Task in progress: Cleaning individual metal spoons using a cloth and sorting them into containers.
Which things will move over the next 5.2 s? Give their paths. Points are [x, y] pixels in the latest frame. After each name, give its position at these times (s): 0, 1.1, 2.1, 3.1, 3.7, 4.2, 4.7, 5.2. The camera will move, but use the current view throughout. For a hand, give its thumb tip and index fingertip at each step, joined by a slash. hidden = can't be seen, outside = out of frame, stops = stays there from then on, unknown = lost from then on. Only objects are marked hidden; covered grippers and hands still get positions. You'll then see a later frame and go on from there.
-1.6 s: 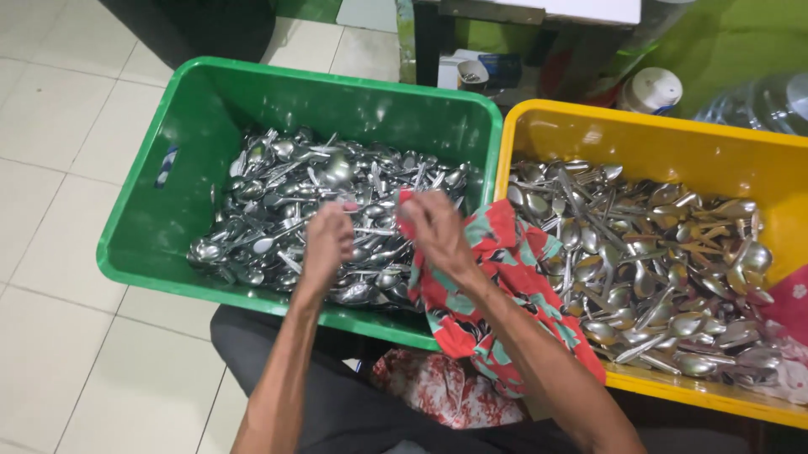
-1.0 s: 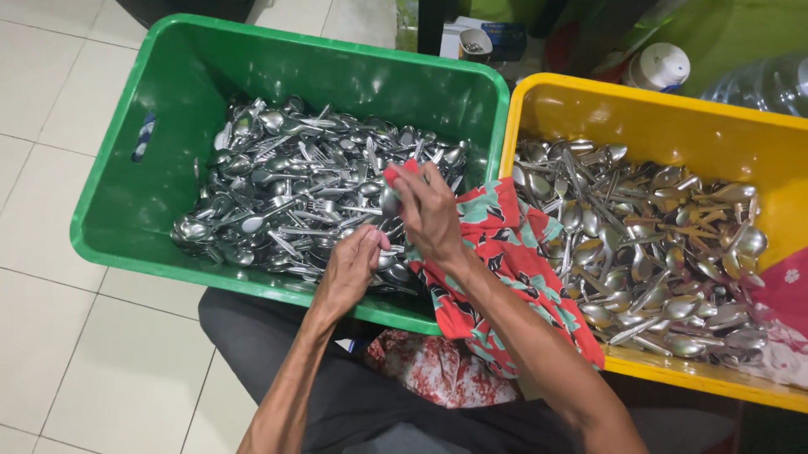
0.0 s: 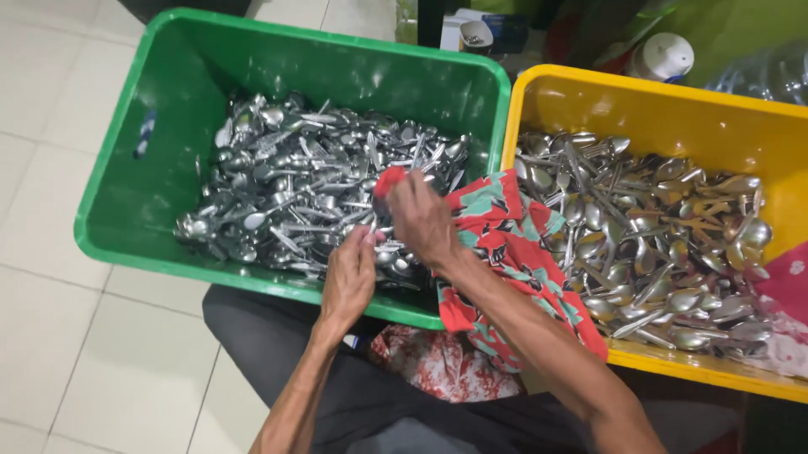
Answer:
red floral cloth: [511, 262] [507, 261] [504, 259] [500, 263] [496, 263] [494, 270] [498, 268] [498, 261]
metal spoon: [376, 224] [371, 229] [376, 252] [375, 205] [359, 189] [358, 204] [370, 217] [369, 218]
left hand: [365, 241]/[378, 240] [374, 243]/[376, 243] [358, 174]/[387, 174] [357, 157]/[380, 173] [349, 160]/[364, 161] [354, 210]/[373, 214] [364, 232]/[383, 228] [370, 236]/[385, 234]
right hand: [379, 201]/[385, 203] [381, 200]/[373, 190] [375, 208]/[389, 234] [387, 207]/[380, 222] [386, 222]/[389, 239] [390, 197]/[389, 176] [413, 175]/[406, 169] [407, 186]/[399, 185]

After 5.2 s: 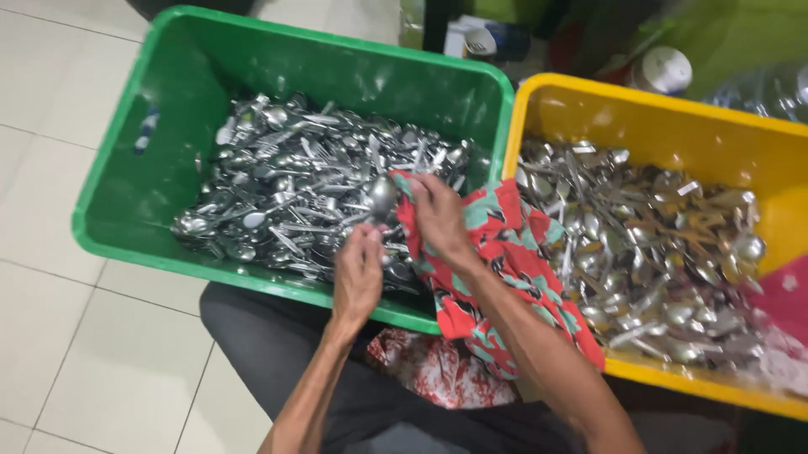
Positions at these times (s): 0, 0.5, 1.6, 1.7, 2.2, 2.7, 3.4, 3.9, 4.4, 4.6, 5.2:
red floral cloth: [502, 267] [505, 269] [511, 274] [514, 272] [513, 288] [519, 284] [498, 274] [495, 268] [508, 269] [511, 268] [499, 263]
metal spoon: [376, 219] [355, 187] hidden hidden hidden hidden hidden hidden hidden hidden hidden
metal spoon: hidden hidden hidden hidden hidden hidden [349, 196] [366, 210] [376, 215] [374, 220] [383, 208]
left hand: [377, 238]/[391, 236] [363, 203]/[375, 192] [384, 256]/[381, 251] [381, 219]/[379, 216] [425, 158]/[413, 159] [416, 145]/[416, 141] [336, 219]/[343, 227] [356, 231]/[366, 240] [363, 234]/[373, 246] [364, 235]/[375, 248] [355, 230]/[375, 235]
right hand: [415, 189]/[407, 188] [393, 218]/[392, 208] [407, 265]/[408, 260] [406, 265]/[408, 263] [403, 264]/[403, 269] [408, 272]/[411, 273] [394, 228]/[391, 217] [396, 177]/[390, 170] [396, 178]/[395, 182] [387, 190]/[387, 193] [428, 159]/[425, 154]

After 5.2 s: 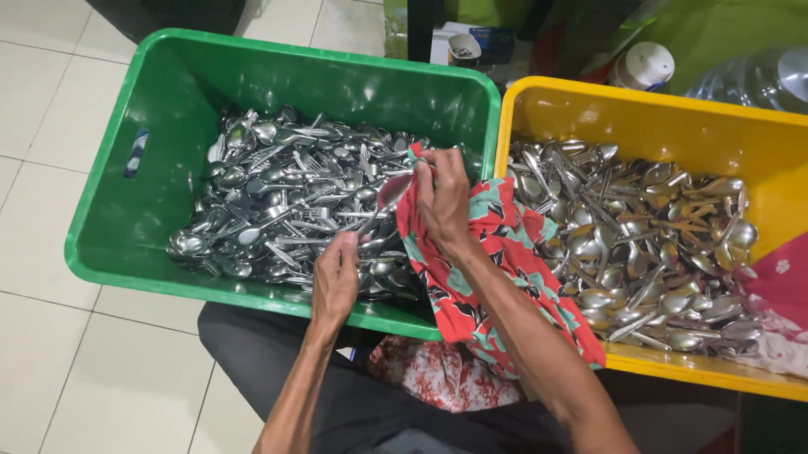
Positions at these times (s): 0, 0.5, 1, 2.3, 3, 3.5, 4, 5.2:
metal spoon: [376, 214] [372, 221] [370, 218] [372, 220] [368, 217] [380, 222] [366, 195] [355, 192]
left hand: [350, 238]/[370, 242] [355, 236]/[359, 253] [358, 241]/[365, 258] [356, 241]/[368, 256] [349, 240]/[367, 252] [358, 245]/[371, 260] [421, 233]/[404, 237] [312, 183]/[335, 178]
right hand: [419, 164]/[416, 159] [398, 183]/[386, 173] [405, 176]/[399, 166] [383, 195]/[375, 191] [373, 205]/[367, 198] [407, 170]/[399, 169] [409, 167]/[408, 168] [396, 196]/[390, 188]

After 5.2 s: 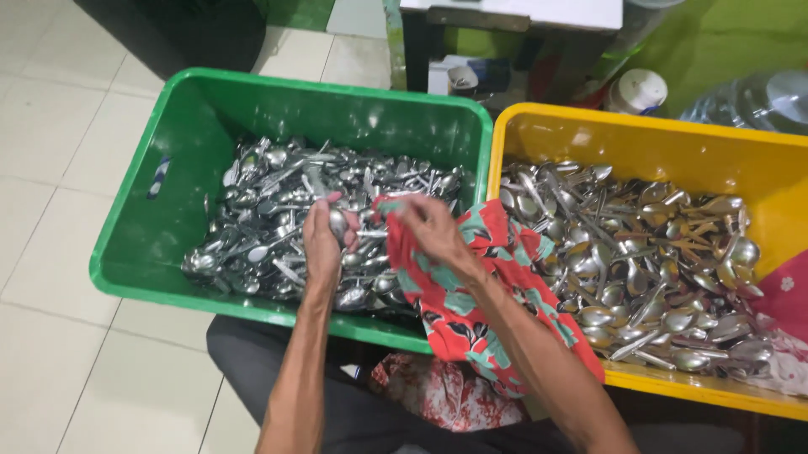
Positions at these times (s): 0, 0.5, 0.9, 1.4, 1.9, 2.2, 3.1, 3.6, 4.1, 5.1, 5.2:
metal spoon: [360, 209] [382, 234] [375, 225] [369, 238] [353, 261] [385, 248] [366, 229] [392, 170] [353, 200] [381, 234] [371, 229]
left hand: [320, 201]/[341, 196] [364, 241]/[383, 261] [366, 254]/[362, 246] [366, 255]/[363, 248] [324, 248]/[323, 242] [351, 224]/[354, 230] [340, 206]/[339, 214] [408, 252]/[410, 267] [368, 201]/[387, 197] [369, 244]/[387, 252] [366, 247]/[382, 250]
right hand: [397, 214]/[392, 206] [394, 205]/[389, 204] [403, 198]/[400, 189] [379, 217]/[373, 213] [410, 200]/[417, 195] [384, 231]/[386, 225] [379, 242]/[387, 259] [411, 201]/[404, 205] [380, 222]/[375, 231] [413, 184]/[411, 190] [414, 187]/[413, 183]

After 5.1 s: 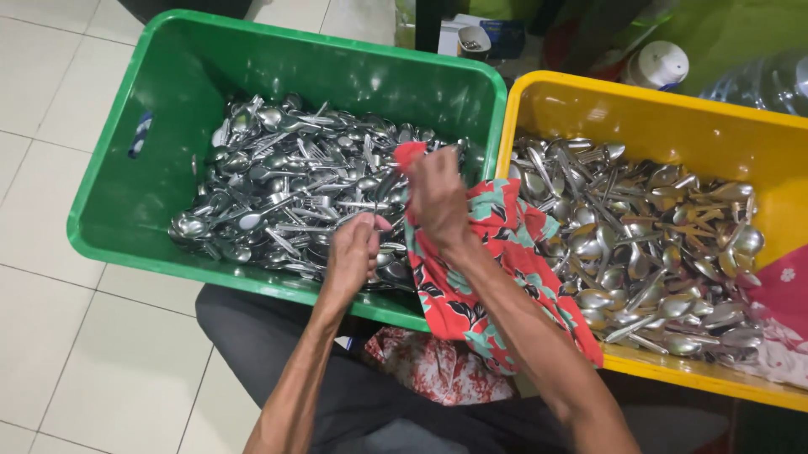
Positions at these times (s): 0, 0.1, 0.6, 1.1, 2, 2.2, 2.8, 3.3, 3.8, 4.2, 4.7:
red floral cloth: [495, 267] [491, 261] [493, 264] [492, 267] [496, 268] [497, 269] [499, 270] [474, 260] [477, 264] stops
metal spoon: [379, 209] [368, 204] [384, 211] [384, 229] hidden hidden hidden hidden hidden hidden hidden
metal fork: hidden hidden hidden hidden hidden hidden hidden [345, 195] [389, 204] [367, 172] [333, 149]
left hand: [365, 220]/[385, 229] [362, 222]/[379, 226] [377, 229]/[390, 228] [363, 189]/[367, 175] [453, 120]/[447, 76] [396, 149]/[397, 133] [369, 201]/[371, 196] [343, 153]/[338, 158] [376, 158]/[374, 162] [353, 136]/[351, 146] [308, 108]/[306, 119]
right hand: [414, 157]/[412, 164] [415, 160]/[414, 156] [408, 171]/[399, 166] [375, 203]/[378, 212] [380, 260]/[385, 260] [387, 265]/[389, 272] [386, 268]/[392, 266] [398, 179]/[412, 177] [385, 181]/[388, 184] [375, 203]/[377, 194] [392, 197]/[389, 194]

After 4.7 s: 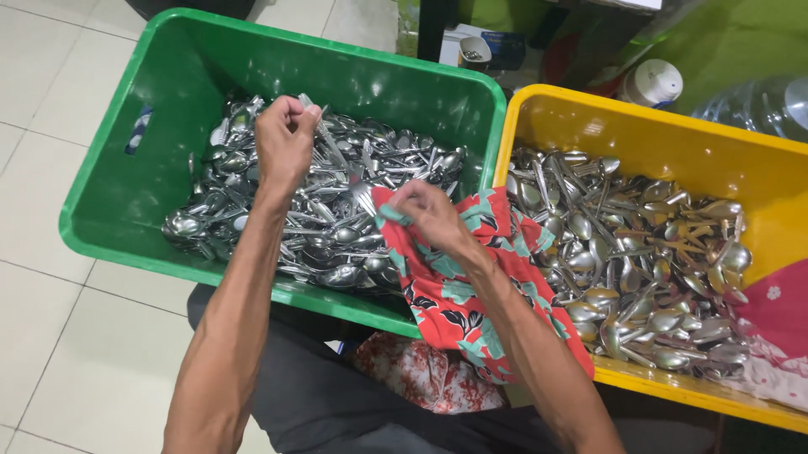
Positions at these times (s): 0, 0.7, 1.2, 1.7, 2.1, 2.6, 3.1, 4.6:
red floral cloth: [480, 280] [478, 273] [481, 284] [498, 279] [482, 274] [490, 278] [480, 277] [487, 288]
metal fork: [338, 154] [350, 153] [358, 215] [371, 218] [380, 213] [396, 215] [387, 222] [377, 214]
left hand: [316, 111]/[313, 122] [316, 107]/[319, 119] [319, 207]/[329, 203] [356, 228]/[368, 238] [371, 240]/[387, 246] [397, 232]/[399, 254] [355, 181]/[365, 205] [365, 191]/[382, 186]
right hand: [396, 205]/[393, 201] [416, 172]/[409, 169] [394, 212]/[401, 214] [403, 194]/[390, 174] [430, 173]/[420, 178] [383, 196]/[391, 211] [389, 196]/[382, 225] [382, 206]/[375, 217]

